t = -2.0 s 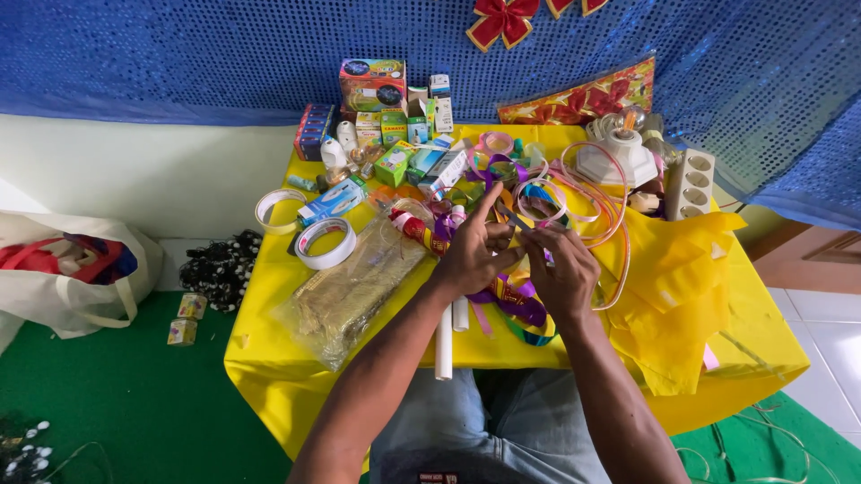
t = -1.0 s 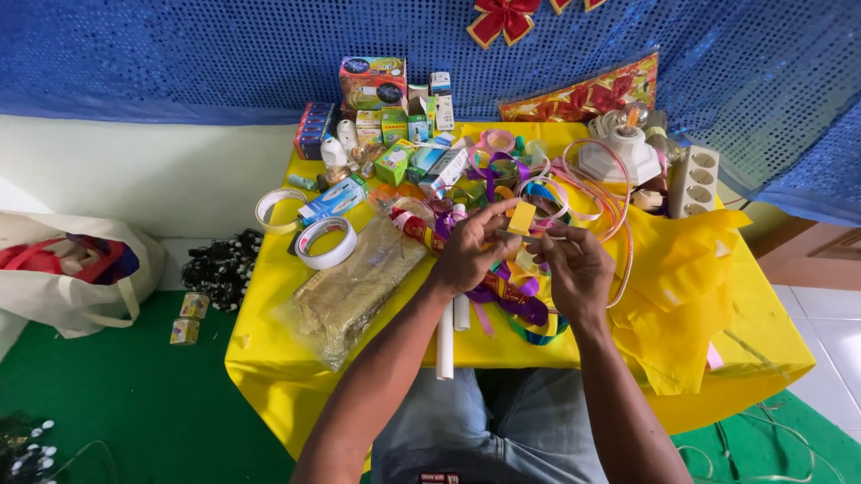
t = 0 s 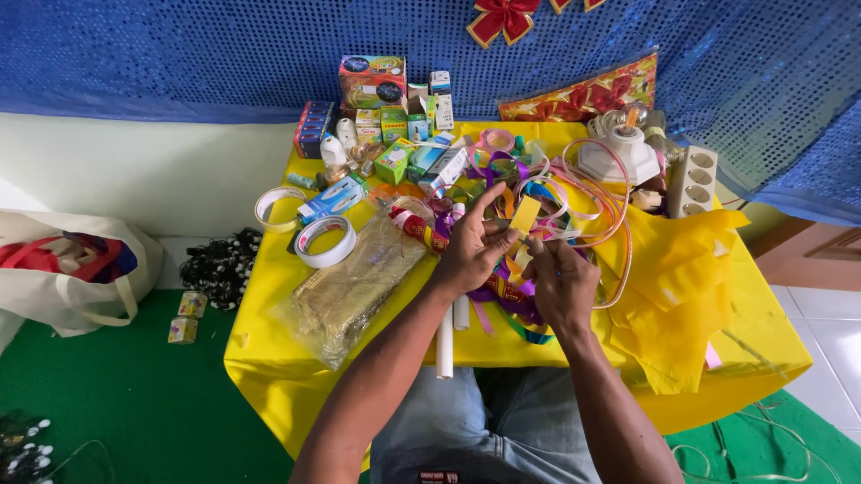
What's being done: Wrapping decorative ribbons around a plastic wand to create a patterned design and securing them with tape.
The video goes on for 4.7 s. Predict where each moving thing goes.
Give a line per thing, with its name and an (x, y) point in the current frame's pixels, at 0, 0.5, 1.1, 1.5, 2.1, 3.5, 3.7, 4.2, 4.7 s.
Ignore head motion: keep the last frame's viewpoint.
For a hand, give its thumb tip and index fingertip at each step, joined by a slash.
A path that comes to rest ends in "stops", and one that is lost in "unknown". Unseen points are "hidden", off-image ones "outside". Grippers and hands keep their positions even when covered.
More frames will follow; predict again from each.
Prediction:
yellow tape roll: (511, 219) (504, 213) (489, 201) (467, 218) (275, 283) (262, 293) stops
thin metal cutter blade: (530, 242) (524, 238) (591, 225) (648, 244) (647, 276) (629, 288) stops
red and yellow striped wand with bulb tip: (464, 257) (464, 257) (464, 257) (464, 257) (464, 257) (464, 257) (464, 257) (427, 248) (433, 246)
purple satin ribbon: (518, 305) (518, 305) (518, 305) (518, 305) (518, 305) (518, 305) (518, 305) (518, 305) (469, 291)
left hand: (521, 232)/(507, 186) (513, 228)/(494, 179) (498, 220)/(496, 181) (469, 246)/(481, 207) (294, 303)/(296, 288) (466, 275)/(461, 271) (458, 267)/(446, 243) (400, 233)/(387, 210) (400, 222)/(397, 213)
right hand: (536, 241)/(528, 257) (537, 238)/(526, 256) (608, 237)/(599, 252) (672, 255)/(676, 261) (656, 295)/(656, 294) (470, 275)/(468, 273) (475, 270)/(474, 275) (470, 269)/(481, 253) (468, 278)/(475, 250)

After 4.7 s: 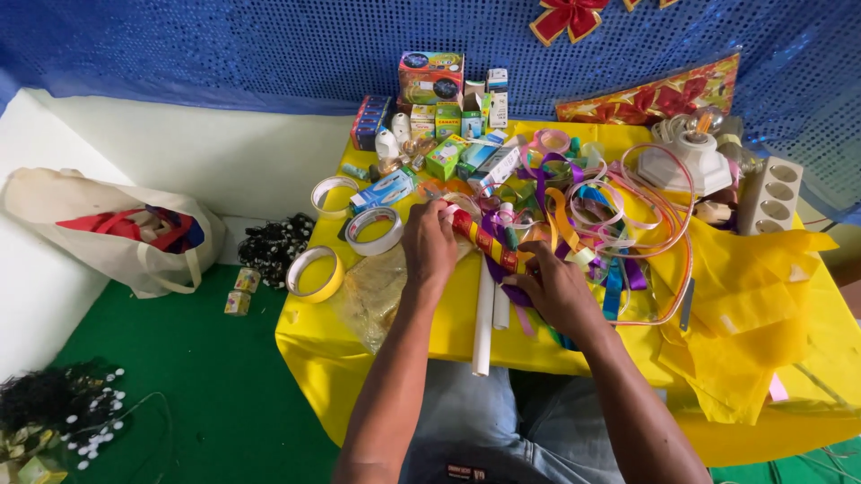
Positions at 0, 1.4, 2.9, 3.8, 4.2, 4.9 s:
red and yellow striped wand with bulb tip: (483, 241) (563, 63) (538, 8) outside outside outside
purple satin ribbon: (515, 288) (533, 236) (520, 226) (519, 213) stops
left hand: (449, 216)/(446, 208) (529, 83)/(524, 86) (544, 68)/(546, 50) (542, 81)/(558, 60) (546, 79)/(569, 64) (550, 74)/(539, 77)
right hand: (512, 277)/(521, 250) (566, 210)/(574, 184) (524, 130)/(547, 107) (568, 140)/(534, 92) (566, 150)/(527, 112) (564, 135)/(541, 87)

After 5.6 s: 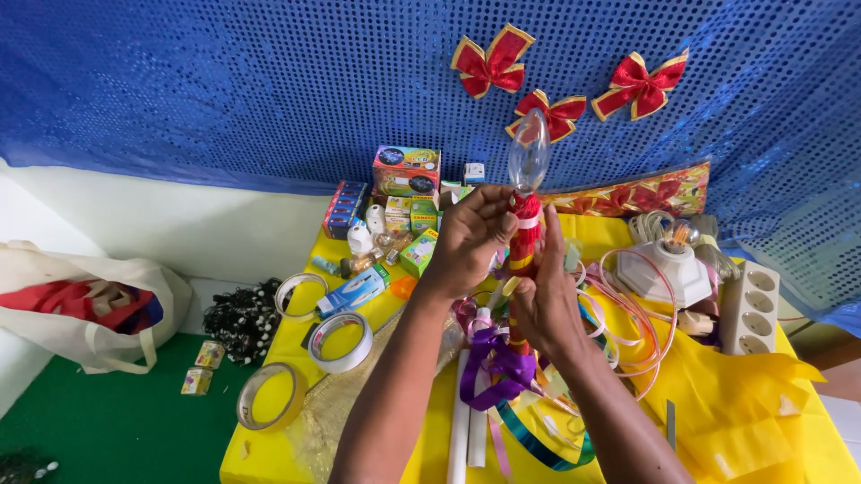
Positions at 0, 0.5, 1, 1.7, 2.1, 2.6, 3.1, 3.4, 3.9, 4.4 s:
red and yellow striped wand with bulb tip: (523, 246) (525, 264) (528, 267) (528, 259) (528, 262) (533, 261) stops
left hand: (520, 220)/(523, 196) (515, 220)/(536, 211) (519, 225)/(542, 219) (521, 214)/(542, 213) (512, 221)/(531, 217) (523, 224)/(540, 217) (536, 230)/(549, 218) (526, 222)/(541, 213) (534, 227)/(548, 217) (547, 238)/(543, 214)
right hand: (522, 291)/(552, 214) (638, 225)/(617, 207) (598, 221)/(586, 236) (576, 225)/(573, 232) (579, 230)/(574, 235) (575, 229)/(569, 242) (567, 231)/(564, 248) (566, 229)/(550, 243) (561, 235)/(557, 237) (556, 232)/(550, 230)

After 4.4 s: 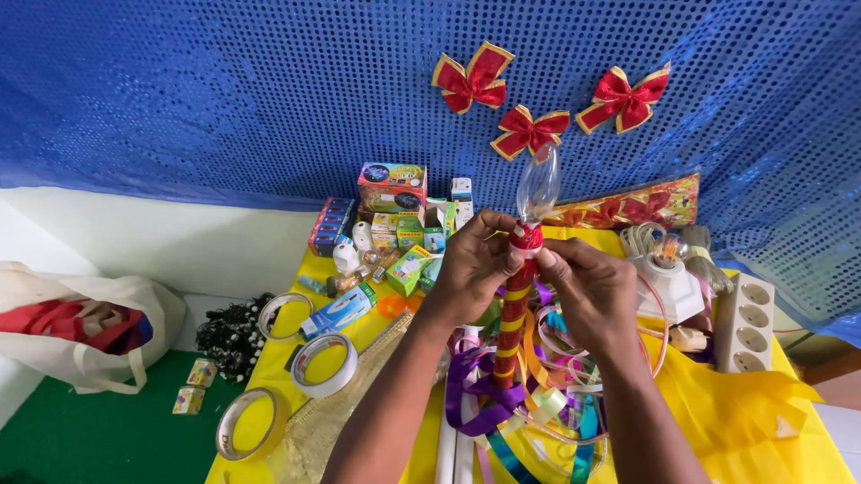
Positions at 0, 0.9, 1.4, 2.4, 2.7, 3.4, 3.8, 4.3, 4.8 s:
red and yellow striped wand with bulb tip: (518, 281) (520, 273) (513, 271) (523, 265) (515, 261) (530, 255) (540, 243) (512, 210) (494, 197)
purple satin ribbon: (484, 394) (483, 393) (482, 391) (484, 389) (484, 387) (486, 390) (487, 387) (488, 381) (483, 377)
left hand: (527, 258)/(524, 233) (506, 229)/(516, 213) (502, 228)/(509, 212) (540, 251)/(528, 216) (526, 245)/(520, 213) (531, 256)/(534, 229) (528, 349)/(535, 326) (525, 322)/(524, 315) (522, 305)/(520, 279)
right hand: (537, 252)/(531, 249) (516, 300)/(505, 270) (497, 300)/(519, 271) (511, 279)/(541, 262) (520, 283)/(531, 257) (524, 283)/(544, 264) (530, 275)/(548, 259) (542, 264)/(541, 261) (529, 284)/(526, 293)

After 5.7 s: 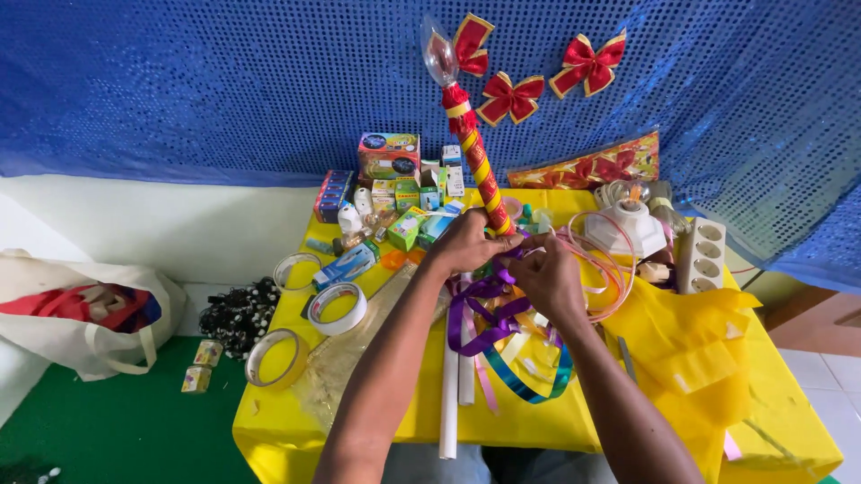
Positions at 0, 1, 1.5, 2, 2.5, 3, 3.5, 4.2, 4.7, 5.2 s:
red and yellow striped wand with bulb tip: (475, 155) (458, 175) (458, 182) (449, 192) (461, 193) (459, 191) (440, 193) (439, 191) (446, 191) (451, 192)
left hand: (534, 230)/(518, 220) (522, 255)/(504, 264) (519, 262)/(514, 262) (521, 270)/(517, 259) (527, 271)/(518, 265) (522, 263)/(508, 266) (513, 258)/(505, 259) (517, 255)/(510, 254) (522, 256)/(515, 255) (526, 277)/(517, 255)
right hand: (506, 268)/(522, 250) (494, 286)/(504, 283) (522, 282)/(499, 284) (497, 296)/(500, 301) (526, 274)/(522, 277) (540, 267)/(544, 269) (516, 310)/(507, 314) (521, 278)/(521, 264) (517, 277)/(516, 260) (516, 281)/(521, 265)

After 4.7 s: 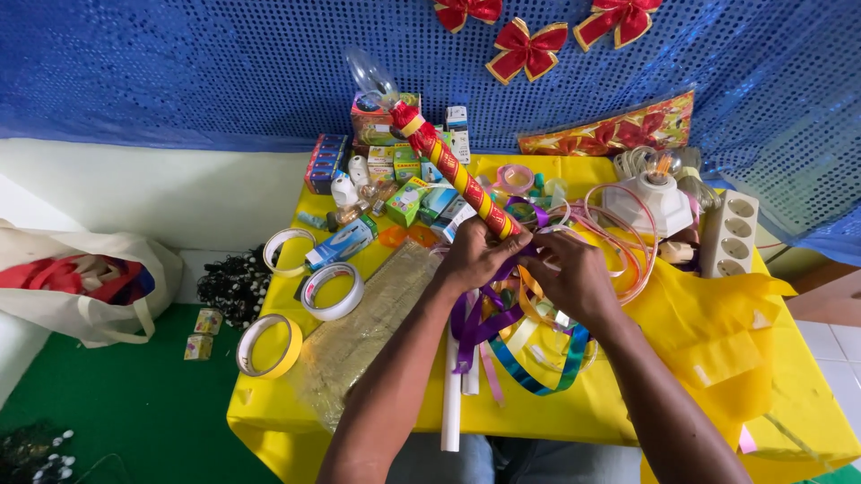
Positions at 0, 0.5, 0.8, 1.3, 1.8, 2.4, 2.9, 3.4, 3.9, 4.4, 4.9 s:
purple satin ribbon: (484, 302) (485, 305) (484, 304) (486, 306) (488, 302) (523, 259) (526, 258) (520, 262) (492, 298) stops
left hand: (533, 240)/(525, 237) (535, 263)/(527, 236) (532, 256)/(519, 232) (543, 264)/(534, 238) (540, 258)/(527, 240) (530, 256)/(517, 240) (527, 251)/(515, 241) (526, 242)/(507, 245) (533, 247)/(517, 241) (538, 247)/(515, 242) (539, 243)/(520, 239)
right hand: (526, 260)/(524, 242) (524, 264)/(531, 246) (536, 263)/(537, 238) (564, 217)/(503, 271) (594, 206)/(536, 212) (595, 208)/(601, 191) (612, 210)/(619, 200) (591, 228)/(602, 212) (490, 318)/(495, 270) (520, 279)/(536, 242) (524, 261)/(540, 224)

